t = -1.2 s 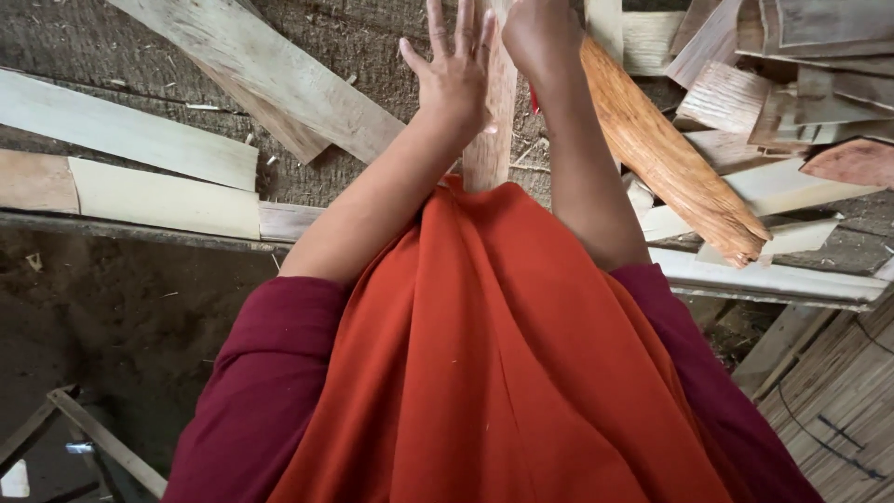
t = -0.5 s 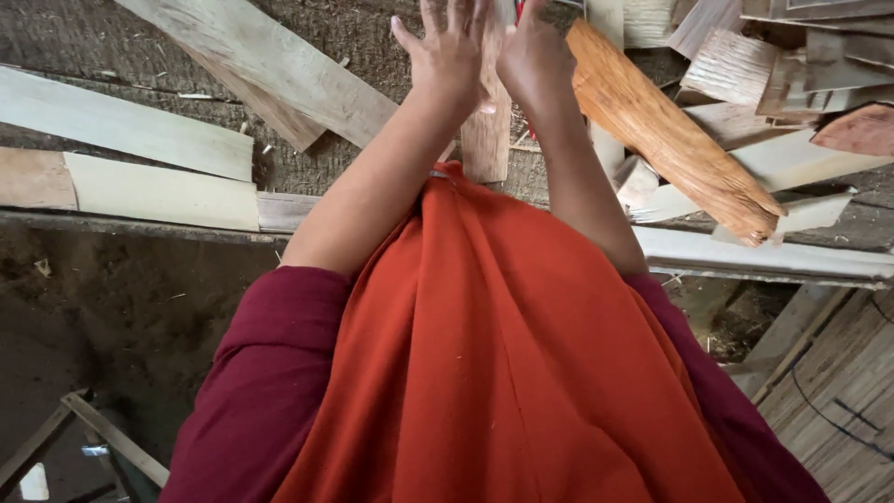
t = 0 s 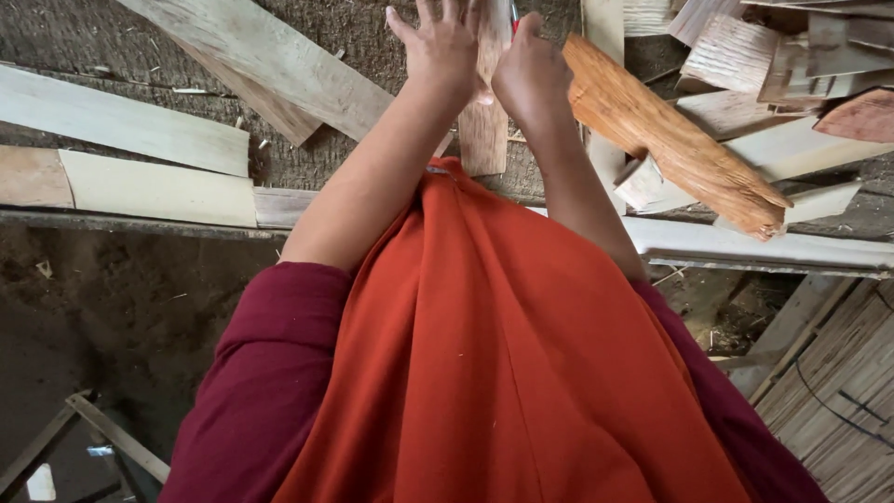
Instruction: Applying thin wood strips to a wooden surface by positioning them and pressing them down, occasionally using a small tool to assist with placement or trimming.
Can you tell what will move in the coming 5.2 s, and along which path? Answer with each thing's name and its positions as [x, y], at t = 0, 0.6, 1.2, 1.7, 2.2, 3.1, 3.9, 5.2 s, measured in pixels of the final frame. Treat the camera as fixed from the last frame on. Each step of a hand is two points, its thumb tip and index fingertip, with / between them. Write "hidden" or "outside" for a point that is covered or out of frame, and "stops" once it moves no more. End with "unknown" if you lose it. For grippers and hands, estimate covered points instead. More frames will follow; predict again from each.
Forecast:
red utility knife: [515, 24] [517, 64] [516, 76] [519, 108] [507, 105] [525, 68] [506, 65] [723, 180]
pale wood veneer strip: [487, 77] [487, 77] [487, 77] [492, 75] [479, 58] [397, 63] [344, 31] [344, 31]
orange-brown wood plank: [673, 140] [679, 155] [680, 165] [678, 167] [678, 170] [678, 170] [678, 170] [663, 137]
thin wood sliver: hidden hidden hidden [520, 42] [520, 42] [515, 30] [475, 32] [589, 191]
left hand: [496, 101]/outside [497, 97]/outside [497, 97]/outside [499, 98]/outside [463, 43]/outside [375, 79]/[347, 15] [428, 106]/[435, 58] [547, 92]/[562, 62]
right hand: [519, 58]/[534, 25] [526, 99]/[525, 77] [527, 121]/[534, 82] [531, 146]/[530, 127] [463, 127]/[520, 96] [498, 75]/[524, 61] [495, 89]/[513, 64] [704, 169]/[716, 179]

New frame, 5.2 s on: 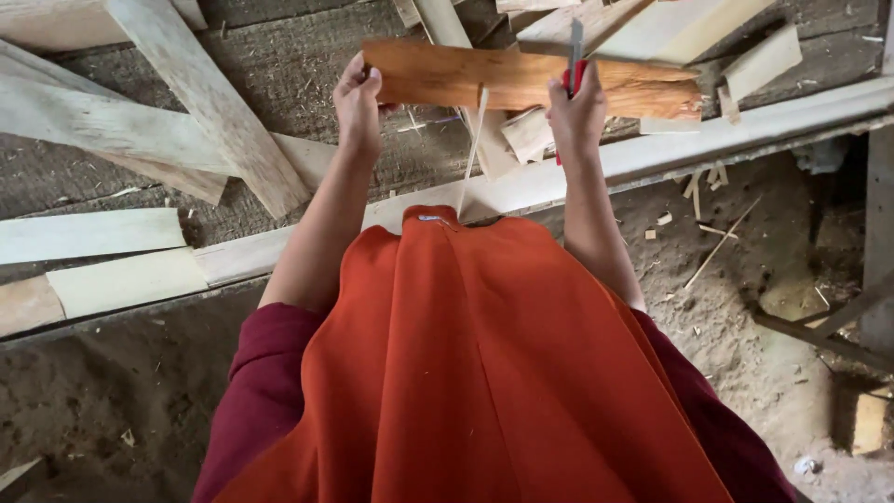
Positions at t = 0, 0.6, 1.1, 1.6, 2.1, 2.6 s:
red utility knife: [574, 77] [597, 21] [507, 49] [516, 74] [443, 127] [370, 166]
orange-brown wood plank: [531, 81] [531, 82] [561, 88] stops
long wide beige veneer strip: hidden hidden outside [532, 2] [473, 51] [373, 96]
left hand: [378, 78]/[378, 50] [392, 82]/[355, 36] [427, 36]/[418, 5] [394, 62]/[390, 34] [344, 89]/[345, 98] [241, 130]/[244, 137]
right hand: [552, 77]/[567, 79] outside/[603, 3] [476, 37]/[501, 35] [497, 54]/[515, 65] [419, 112]/[428, 115] [342, 159]/[351, 162]

